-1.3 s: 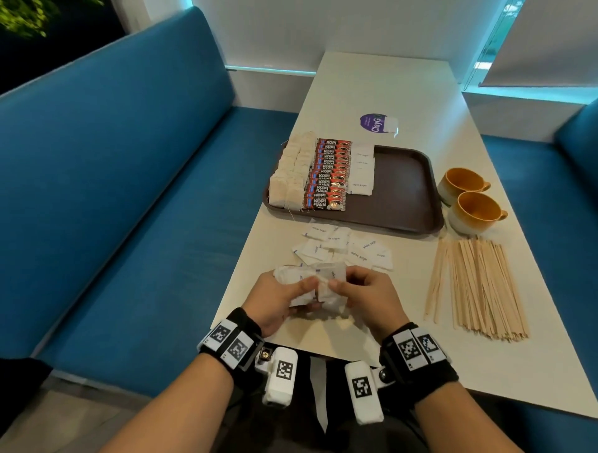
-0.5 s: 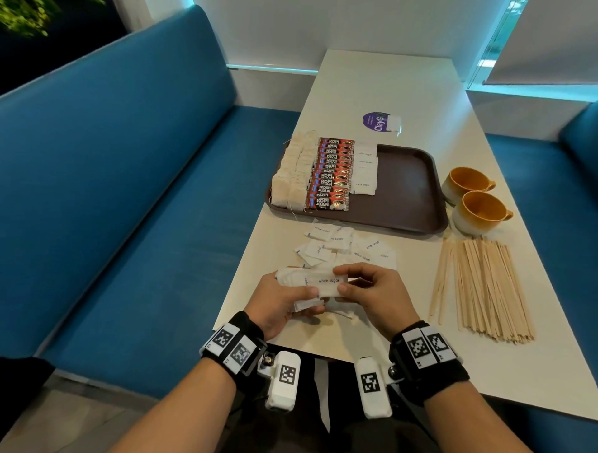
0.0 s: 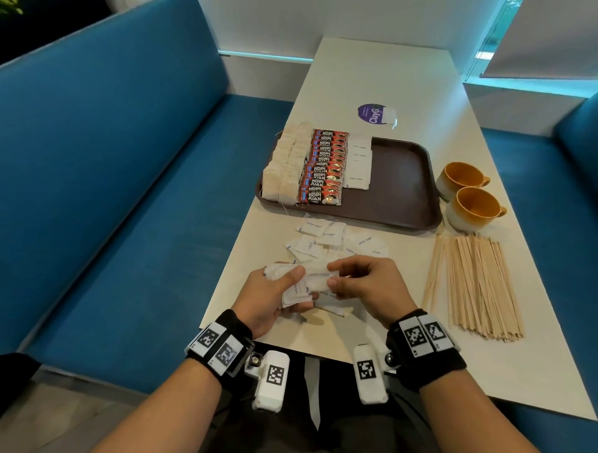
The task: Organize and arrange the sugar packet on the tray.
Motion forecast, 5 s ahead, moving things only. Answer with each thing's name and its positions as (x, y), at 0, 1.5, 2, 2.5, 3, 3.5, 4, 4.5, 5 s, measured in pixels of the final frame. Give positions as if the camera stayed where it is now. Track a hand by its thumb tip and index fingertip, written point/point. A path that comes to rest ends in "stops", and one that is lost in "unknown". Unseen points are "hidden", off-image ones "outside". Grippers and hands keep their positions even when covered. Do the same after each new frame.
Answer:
white sugar packet: (320, 278) (355, 184) (357, 186) (357, 186) (357, 186) (357, 186) hidden hidden hidden
white sugar packet: hidden hidden (315, 278) (324, 279) (320, 285) (369, 195) (355, 192) stops
left hand: (303, 269)/(304, 269) (304, 283)/(306, 272) (312, 286)/(310, 272) (306, 279)/(304, 272) (306, 283)/(301, 273) (295, 288)/(300, 268) (296, 282)/(295, 262) (296, 279)/(294, 264) (301, 284)/(296, 270)
right hand: (330, 285)/(330, 271) (361, 185)/(360, 182) (319, 284)/(322, 269) (329, 286)/(333, 284) (331, 297)/(333, 287) (376, 205)/(378, 192) (359, 198)/(360, 192) (359, 190)/(358, 187) (318, 271)/(329, 261)

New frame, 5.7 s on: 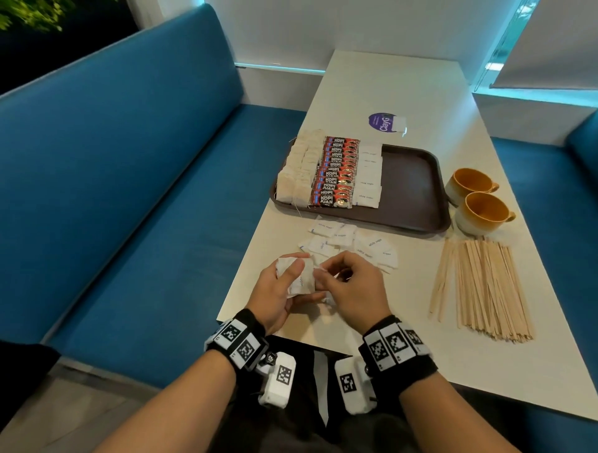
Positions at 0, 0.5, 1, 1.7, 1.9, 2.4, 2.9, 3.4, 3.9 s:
white sugar packet: (311, 277) (318, 271) (327, 269) (371, 194) (364, 201) (365, 204) stops
white sugar packet: hidden hidden hidden hidden hidden hidden (311, 266) (323, 266) (327, 275)
left hand: (303, 257)/(308, 256) (309, 278)/(305, 257) (308, 269)/(306, 255) (309, 283)/(307, 258) (309, 284)/(307, 258) (308, 284)/(307, 258) (314, 282)/(307, 257) (313, 280)/(307, 261) (306, 274)/(308, 262)
right hand: (316, 270)/(323, 270) (338, 275)/(343, 270) (340, 276)/(339, 269) (381, 200)/(383, 191) (372, 204)/(373, 197) (373, 201)/(376, 197) (337, 254)/(338, 243) (335, 281)/(333, 278) (345, 286)/(339, 280)

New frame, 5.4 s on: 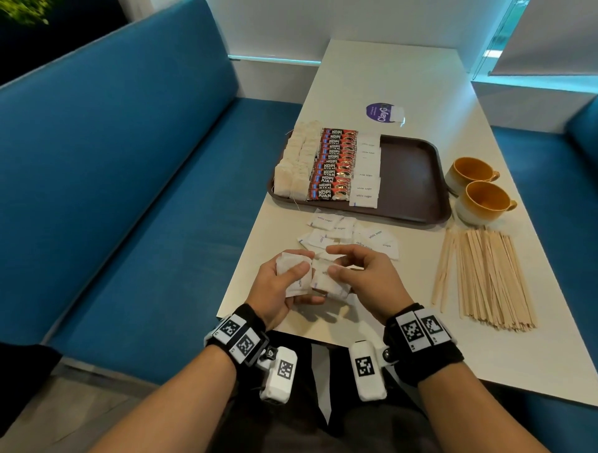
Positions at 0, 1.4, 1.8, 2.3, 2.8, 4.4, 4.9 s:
bunch of white sugar packets: (293, 273) (295, 266) (299, 263) (293, 267) (295, 269) (288, 255) (288, 259)
white sugar packet: (331, 278) (363, 200) stops
white sugar packet: hidden hidden hidden (326, 270) hidden (402, 133) (391, 137)
left hand: (310, 264)/(312, 257) (306, 279)/(306, 251) (309, 274)/(307, 255) (315, 267)/(311, 262) (316, 273)/(313, 250) (298, 268)/(302, 243) unknown
right hand: (333, 270)/(329, 253) (369, 205)/(368, 202) (378, 196)/(377, 192) (332, 266)/(331, 257) (316, 270)/(319, 271) (415, 140)/(410, 129) (397, 140)/(401, 133)

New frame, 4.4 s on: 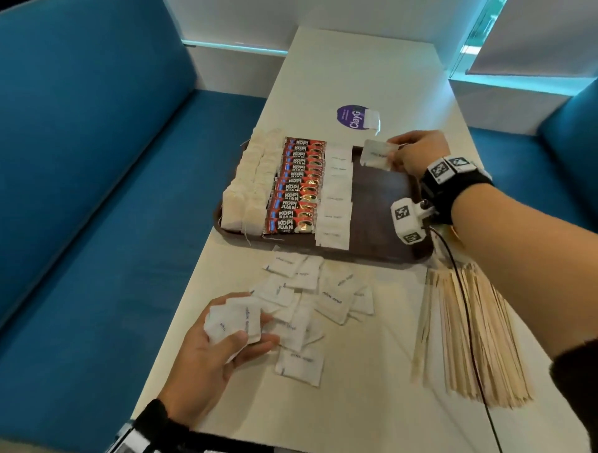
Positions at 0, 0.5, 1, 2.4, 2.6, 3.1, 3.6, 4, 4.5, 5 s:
white sugar packet: (377, 154) (365, 153) stops
white sugar packet: hidden hidden hidden (257, 321) (254, 330) (272, 324) (338, 215) (366, 166) stops
right hand: (392, 159)/(386, 146) (371, 153)/(376, 144) (376, 137)/(383, 135) (256, 341)/(254, 336) (286, 340)/(266, 326) (292, 332)/(290, 312) (350, 227)/(351, 208) (376, 172)/(376, 162) (369, 164)/(368, 156) (355, 169)/(355, 163)

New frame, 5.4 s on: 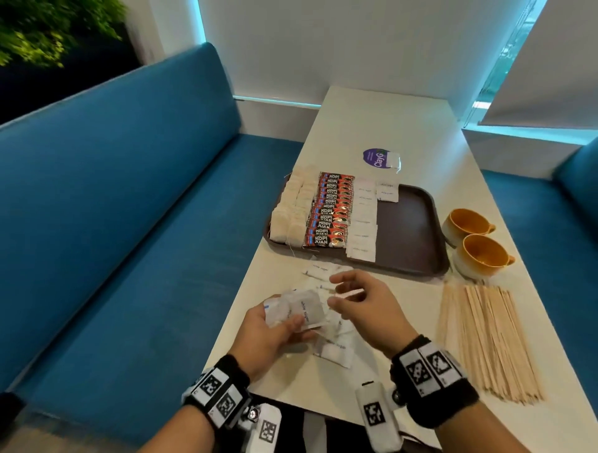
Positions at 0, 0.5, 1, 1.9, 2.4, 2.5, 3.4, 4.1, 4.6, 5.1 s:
white sugar packet: (306, 307) (319, 317) (309, 317) (317, 319) (328, 291) (349, 263) (387, 196) stops
white sugar packet: hidden hidden hidden hidden hidden hidden hidden (305, 306) (330, 306) (328, 306)
left hand: (302, 317)/(298, 301) (300, 311)/(300, 305) (302, 323)/(301, 302) (306, 323)/(305, 311) (294, 320)/(299, 302) (286, 324)/(298, 300) (287, 328)/(298, 305) (291, 315)/(299, 301) (289, 322)/(300, 307) (294, 312)/(291, 304)
right hand: (328, 301)/(330, 283) (327, 328)/(327, 317) (317, 333)/(310, 327) (313, 319)/(324, 299) (340, 303)/(338, 291) (361, 274)/(360, 262) (393, 199)/(397, 195) (344, 260)/(343, 252) (332, 315)/(339, 310) (341, 316)/(354, 300)

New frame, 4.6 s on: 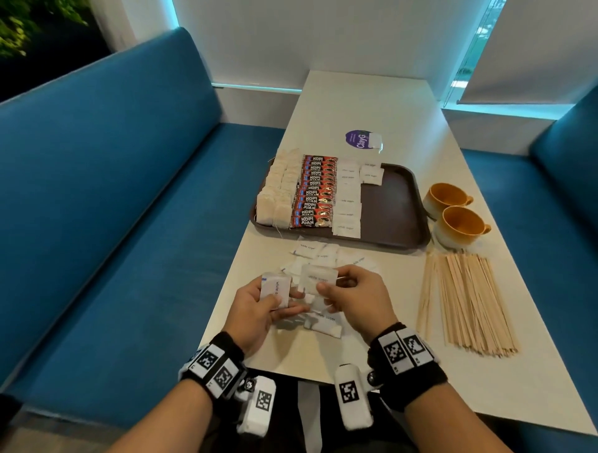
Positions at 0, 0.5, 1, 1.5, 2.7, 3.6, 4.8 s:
white sugar packet: (318, 279) (315, 280) (364, 233) (381, 180) (374, 164) hidden hidden
white sugar packet: hidden (280, 279) (278, 281) (308, 247) (364, 173) (370, 183) (377, 177)
loose pile of white sugar packets: (322, 262) (322, 262) (322, 262) (322, 262) (322, 262) (322, 262) (335, 289)
left hand: (279, 299)/(289, 284) (284, 288)/(280, 281) (291, 293)/(290, 286) (299, 264)/(297, 284) (346, 200)/(343, 194) (314, 230)/(319, 227) (321, 315)/(327, 283)
right hand: (320, 289)/(326, 284) (328, 289)/(340, 273) (374, 244)/(375, 233) (388, 187)/(389, 179) (375, 184)/(375, 182) (381, 183)/(381, 188) (344, 300)/(350, 287)

